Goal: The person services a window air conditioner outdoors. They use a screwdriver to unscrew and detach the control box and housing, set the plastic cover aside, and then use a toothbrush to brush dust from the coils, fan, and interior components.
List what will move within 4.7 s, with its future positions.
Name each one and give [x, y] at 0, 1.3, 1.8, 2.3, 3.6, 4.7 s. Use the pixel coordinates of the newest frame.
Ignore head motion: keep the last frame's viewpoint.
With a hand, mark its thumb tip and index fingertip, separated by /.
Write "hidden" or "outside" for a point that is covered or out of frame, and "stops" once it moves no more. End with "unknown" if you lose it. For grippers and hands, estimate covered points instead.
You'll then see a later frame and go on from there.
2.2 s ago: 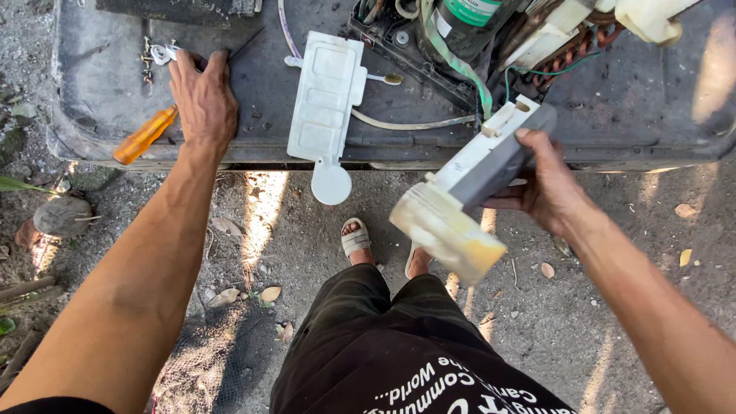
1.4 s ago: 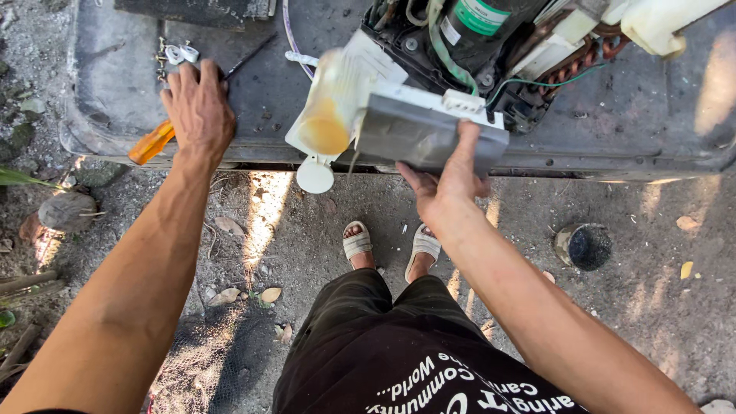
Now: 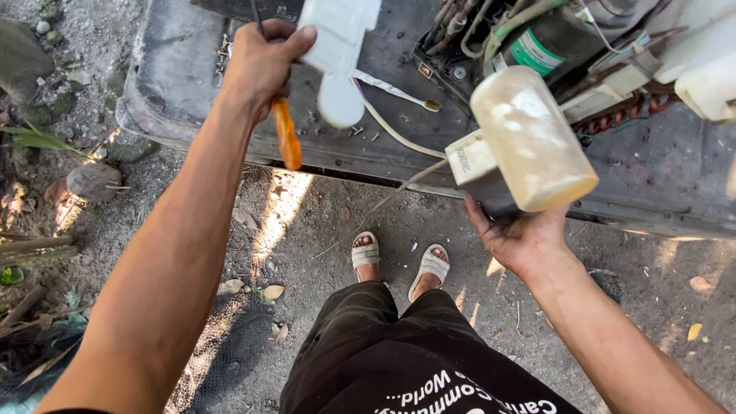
cream plastic control box: [517, 149] [716, 218] [677, 243] [668, 225] outside outside
white plastic cover: [339, 40] [348, 44] [355, 52] [369, 32] stops
orange-handled screwdriver: [274, 75] [303, 75] [311, 93] [605, 108] [617, 113] [667, 88]
left hand: [310, 30]/[302, 45] [341, 55]/[322, 53] [341, 79]/[315, 67] [612, 123]/[631, 94] [653, 131]/[626, 123] outside/[690, 89]
right hand: [551, 172]/[498, 173] [595, 214]/[577, 218] [600, 194]/[566, 194] [623, 187]/[588, 183] [712, 173]/[675, 184] outside/[729, 157]

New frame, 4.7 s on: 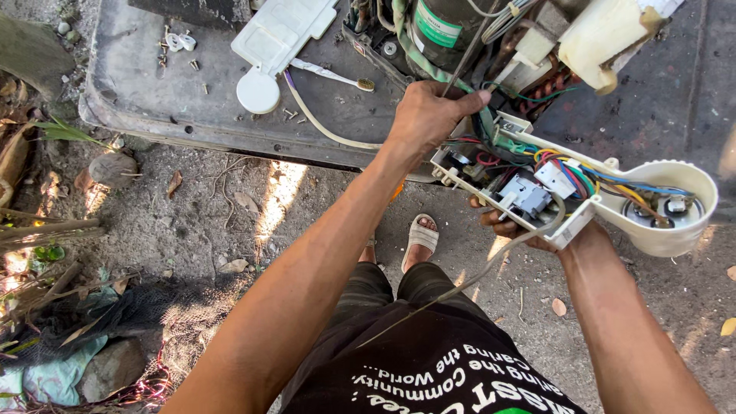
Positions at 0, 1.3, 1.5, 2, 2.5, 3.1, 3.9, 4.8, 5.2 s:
cream plastic control box: [566, 190] [583, 180] [590, 173] [613, 164] [615, 147] [626, 134] [628, 122] [621, 135] [504, 79]
orange-handled screwdriver: [437, 109] [449, 98] [450, 99] [461, 94] [457, 89] [457, 86] [468, 86] [477, 91] [436, 176]
left hand: [483, 98]/[465, 107] [485, 100]/[478, 98] [485, 99]/[475, 98] [500, 87]/[485, 94] [500, 88]/[494, 91] [499, 94]/[492, 96] [510, 85]/[496, 76] [521, 93]/[511, 89] [485, 93]/[496, 81]
right hand: [538, 156]/[485, 170] [580, 100]/[519, 100] [589, 92]/[524, 96] [598, 109]/[537, 133] [571, 117]/[524, 139] [583, 105]/[531, 142] [575, 113]/[534, 145] [552, 136]/[509, 155] [516, 117]/[471, 133]

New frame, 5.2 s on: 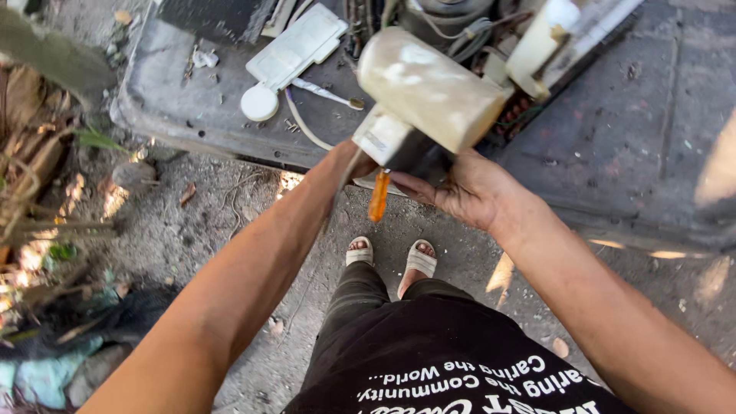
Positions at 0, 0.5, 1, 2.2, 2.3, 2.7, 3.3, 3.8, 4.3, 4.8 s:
cream plastic control box: [425, 106] [400, 88] [406, 77] [536, 145] [537, 142] [540, 133] [541, 132] [536, 127] [535, 120] [534, 117]
orange-handled screwdriver: [381, 184] [411, 169] [408, 170] [383, 96] [382, 91] [393, 84] [398, 72] [348, 56] [337, 57] outside
left hand: [418, 118]/[430, 110] [409, 104]/[417, 108] [406, 111]/[411, 123] [442, 88]/[424, 117] [440, 84]/[420, 115] [445, 78]/[443, 96] [442, 79]/[428, 97] [399, 71]/[400, 82] [390, 83]/[390, 97] [283, 99]/[261, 103]
right hand: [434, 135]/[404, 148] [428, 130]/[405, 133] [431, 127]/[405, 129] [501, 127]/[453, 153] [492, 127]/[446, 152] [514, 110]/[461, 139] [510, 118]/[462, 146] [507, 109]/[449, 137] [501, 105]/[443, 133] [497, 106]/[446, 127]

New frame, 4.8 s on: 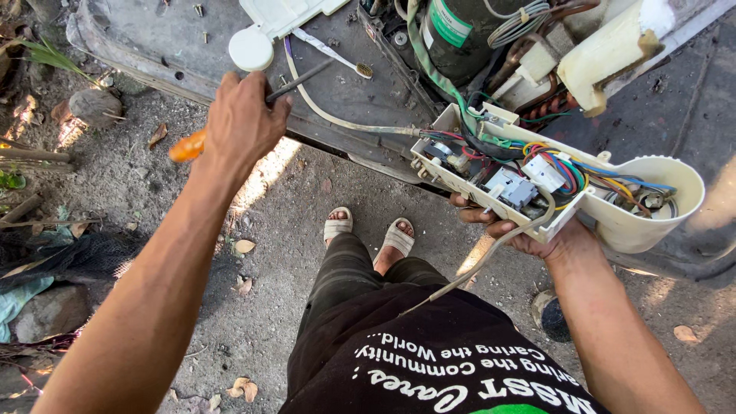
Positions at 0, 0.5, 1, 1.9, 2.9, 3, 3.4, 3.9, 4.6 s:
cream plastic control box: [550, 181] [545, 175] [533, 180] [532, 178] [514, 191] [514, 193] [489, 202] [516, 208] [523, 220]
white plastic cover: [278, 16] [278, 16] [278, 16] [278, 16] [246, 19] [322, 59] [514, 192] [507, 188] [533, 205]
orange-handled screwdriver: [251, 109] [332, 72] [158, 2] [265, 75] stops
left hand: [290, 102]/[264, 101] [422, 105]/[358, 84] [236, 78]/[190, 41] [238, 108]/[230, 33] [234, 9]/outside [307, 86]/[300, 64] [583, 247]/[617, 211] [543, 258]/[580, 181] [476, 259]/[552, 146]
right hand: [516, 160]/[459, 167] [514, 156]/[460, 171] [505, 160]/[452, 173] [503, 159]/[452, 166] [528, 199]/[504, 184] [535, 201]/[509, 184] [555, 216]/[534, 190] [545, 217]/[534, 202] [545, 214]/[531, 198]

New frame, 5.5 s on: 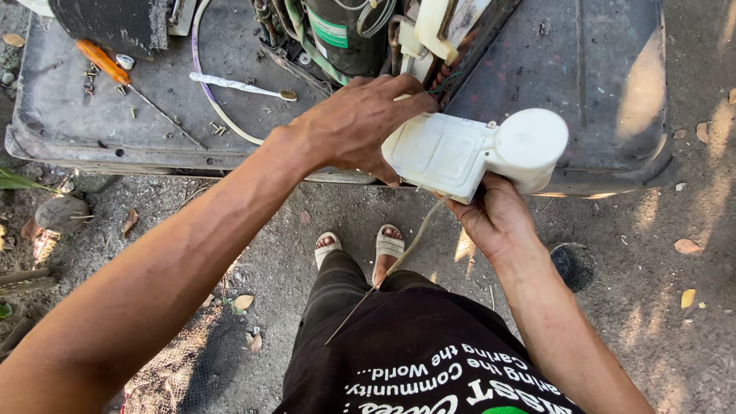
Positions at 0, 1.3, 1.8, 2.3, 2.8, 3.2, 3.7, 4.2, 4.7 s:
cream plastic control box: [466, 170] [465, 152] [469, 145] [477, 140] [477, 138] [480, 132] [491, 133] [491, 158] [480, 163]
white plastic cover: [460, 149] [467, 122] [471, 111] [473, 109] [472, 108] [475, 102] [486, 124] [484, 155] [475, 160]
left hand: [389, 189]/[436, 107] [405, 175]/[443, 91] [393, 160]/[411, 68] [374, 106]/[362, 119] [364, 111]/[363, 127] [363, 115]/[362, 129] [358, 107]/[370, 130] [416, 90]/[393, 95] [396, 95]/[396, 92]
right hand: [479, 167]/[467, 151] [500, 122]/[483, 125] [503, 116]/[495, 128] [506, 112]/[496, 109] [508, 114]/[500, 114] [504, 104]/[495, 100] [504, 136]/[499, 118] [482, 174]/[492, 152] [483, 185]/[487, 166]

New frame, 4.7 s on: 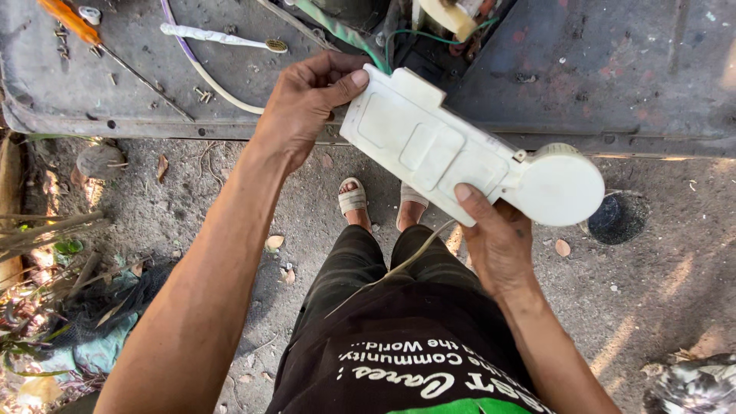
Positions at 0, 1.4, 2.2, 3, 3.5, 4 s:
cream plastic control box: [466, 161] [465, 138] [462, 138] [470, 147] [470, 145] [473, 141]
white plastic cover: [463, 153] [459, 141] [460, 136] [466, 141] [467, 139] [469, 135]
left hand: [367, 77]/[371, 69] [366, 57]/[363, 57] [357, 63]/[357, 49] [368, 62]/[360, 41] [367, 79]/[354, 58] [364, 62]/[358, 42]
right hand: [463, 193]/[477, 160] [463, 192]/[475, 158] [460, 175]/[487, 141] [467, 172]/[485, 141] [479, 160]/[501, 135] [494, 154]/[500, 139]

